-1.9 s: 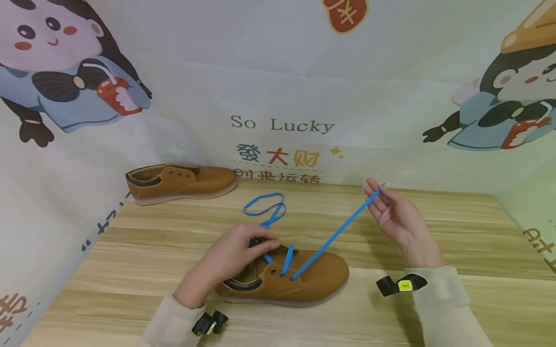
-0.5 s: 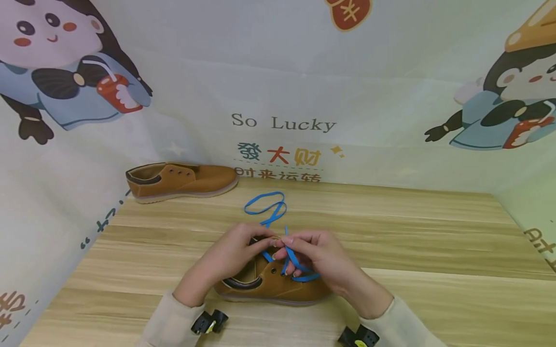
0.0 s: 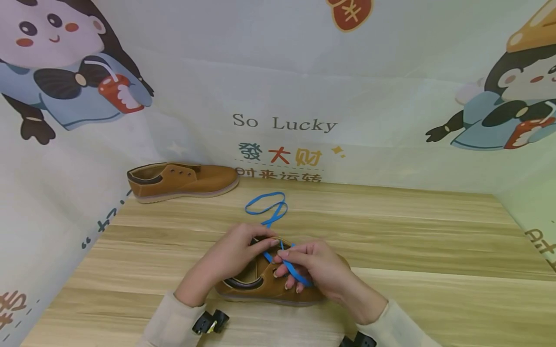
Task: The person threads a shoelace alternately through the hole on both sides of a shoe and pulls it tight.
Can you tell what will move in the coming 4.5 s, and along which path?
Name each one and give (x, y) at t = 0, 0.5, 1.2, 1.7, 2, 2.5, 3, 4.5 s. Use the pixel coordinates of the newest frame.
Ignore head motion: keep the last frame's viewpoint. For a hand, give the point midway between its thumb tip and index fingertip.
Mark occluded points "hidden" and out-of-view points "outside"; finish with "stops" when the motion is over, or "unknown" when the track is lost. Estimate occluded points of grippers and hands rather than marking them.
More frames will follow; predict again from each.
blue shoelace: (291, 269) (292, 269) (294, 268) (293, 267) (295, 265) (287, 252) (286, 256) (271, 236)
left hand: (274, 238) (273, 238) (272, 240) (280, 243) (278, 234) (267, 215) (248, 199) (186, 171)
right hand: (270, 254) (273, 256) (273, 252) (274, 253) (272, 253) (280, 260) (289, 241) (286, 243)

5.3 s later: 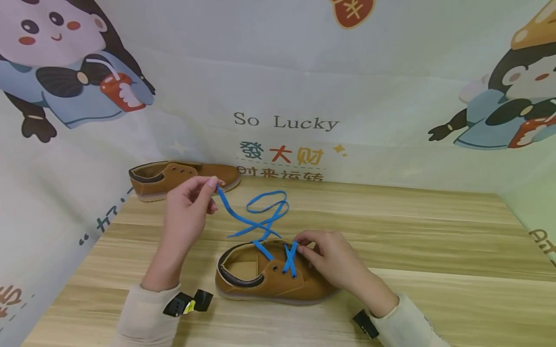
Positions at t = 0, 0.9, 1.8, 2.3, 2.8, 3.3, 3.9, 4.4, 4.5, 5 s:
blue shoelace: (273, 235) (279, 247) (287, 253) (284, 251) (281, 237) (281, 238) (276, 240) (277, 244) stops
left hand: (218, 181) (249, 205) (263, 216) (271, 235) (273, 246) (274, 251) (274, 254) (271, 260) stops
right hand: (288, 242) (287, 242) (288, 242) (279, 250) (273, 261) (273, 263) (273, 263) (274, 263) (274, 263) (272, 273)

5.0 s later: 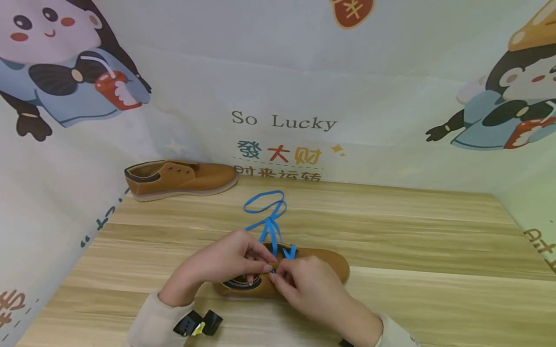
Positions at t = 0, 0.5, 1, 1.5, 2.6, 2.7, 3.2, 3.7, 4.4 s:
brown leather shoe: (278, 275) (278, 273) (286, 259) (288, 255) (304, 248) stops
blue shoelace: (278, 246) (280, 247) (289, 238) (296, 241) (311, 243) (313, 243) (312, 243) (312, 240) (314, 237)
left hand: (266, 262) (267, 253) (278, 245) (282, 239) (296, 232) (299, 231) (300, 233) (299, 232) (297, 222)
right hand: (270, 273) (275, 275) (279, 262) (295, 274) (344, 325) (343, 321) (327, 314) (311, 248) (314, 236)

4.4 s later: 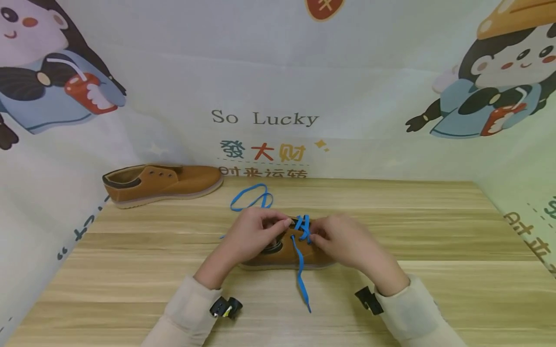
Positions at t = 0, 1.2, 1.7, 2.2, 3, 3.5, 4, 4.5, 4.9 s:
left hand: (284, 220) (268, 207) (265, 202) (255, 188) (242, 182) (247, 192) (251, 201) (274, 223) (276, 225)
right hand: (301, 233) (302, 234) (300, 220) (294, 213) (287, 214) (286, 215) (285, 215) (284, 211) (284, 210)

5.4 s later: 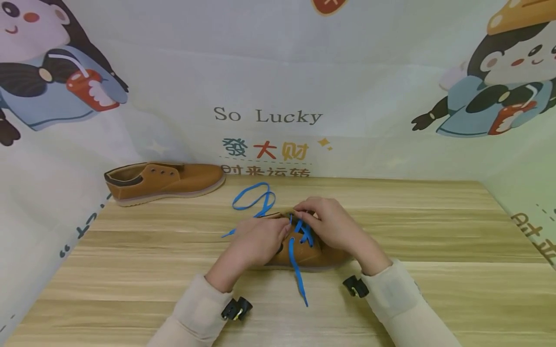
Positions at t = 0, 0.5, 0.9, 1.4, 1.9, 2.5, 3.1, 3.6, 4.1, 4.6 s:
blue shoelace: (298, 234) (299, 233) (299, 234) (298, 231) (297, 231) (294, 230) (297, 227) (295, 229) (353, 206) (353, 206)
left hand: (278, 228) (277, 224) (279, 222) (281, 209) (280, 210) (281, 210) (281, 211) (281, 212) (282, 214) (277, 231)
right hand: (287, 211) (289, 207) (287, 206) (289, 198) (286, 207) (290, 190) (312, 151) (309, 193) (299, 234) (303, 237)

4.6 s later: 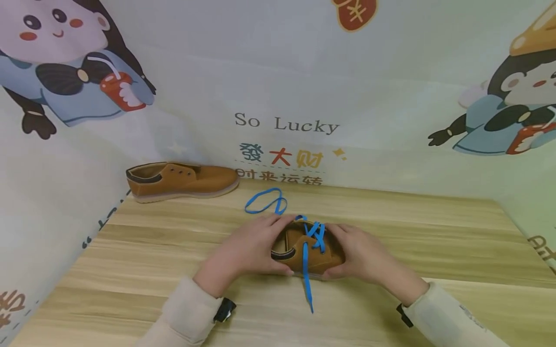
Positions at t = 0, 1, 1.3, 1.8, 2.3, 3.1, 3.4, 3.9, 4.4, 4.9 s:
brown leather shoe: (309, 249) (353, 232) (359, 228) (365, 224) (362, 226) (364, 224) (364, 224) (364, 224) (375, 225) (379, 225)
blue shoelace: (267, 202) (267, 202) (267, 202) (267, 202) (267, 202) (267, 202) (267, 202) (276, 206) (279, 207) (276, 211)
left hand: (289, 236) (327, 223) (333, 217) (339, 215) (294, 201) (175, 184) (165, 185) (167, 186) (168, 196) (168, 203)
right hand: (313, 243) (350, 229) (356, 225) (361, 221) (360, 222) (306, 236) (277, 232) (273, 216) (286, 216) (292, 217)

